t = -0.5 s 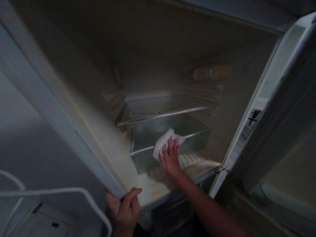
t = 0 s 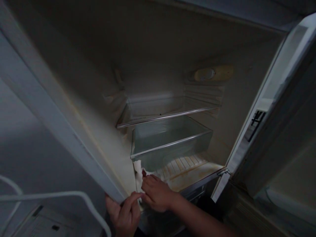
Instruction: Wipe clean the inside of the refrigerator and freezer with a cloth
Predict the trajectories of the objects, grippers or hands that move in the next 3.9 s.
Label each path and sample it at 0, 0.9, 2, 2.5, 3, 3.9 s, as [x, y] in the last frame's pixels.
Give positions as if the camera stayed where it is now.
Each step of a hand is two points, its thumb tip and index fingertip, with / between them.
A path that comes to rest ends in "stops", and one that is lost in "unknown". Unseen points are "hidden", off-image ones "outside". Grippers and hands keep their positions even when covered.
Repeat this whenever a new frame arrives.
white cloth: [142, 177] [202, 157] [152, 193] [147, 183] [146, 175] [158, 180]
right hand: [140, 199]/[139, 188] [201, 160]/[201, 160] [159, 205]/[153, 202] [142, 210]/[139, 186] [148, 185]/[143, 185] [157, 199]/[154, 189]

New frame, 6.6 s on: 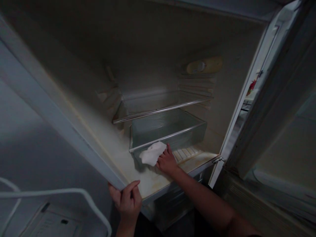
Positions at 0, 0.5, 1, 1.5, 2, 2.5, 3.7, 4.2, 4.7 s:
white cloth: [153, 154] [175, 149] [195, 145] [158, 166] [145, 166] [190, 144] hidden [181, 149] [181, 150]

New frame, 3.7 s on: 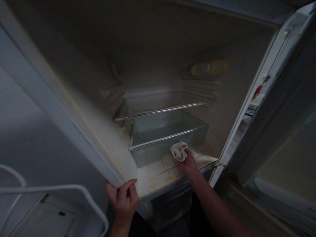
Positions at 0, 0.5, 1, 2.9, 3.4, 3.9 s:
white cloth: hidden [181, 151] [181, 152] [193, 170] hidden hidden
clear greenish plastic drawer: [166, 138] [166, 138] [166, 138] [172, 155] [173, 168] [175, 186]
left hand: [131, 182]/[134, 183] [131, 182]/[134, 182] [131, 183]/[134, 182] [119, 195]/[121, 184] [124, 192]/[107, 182] [125, 185]/[115, 175]

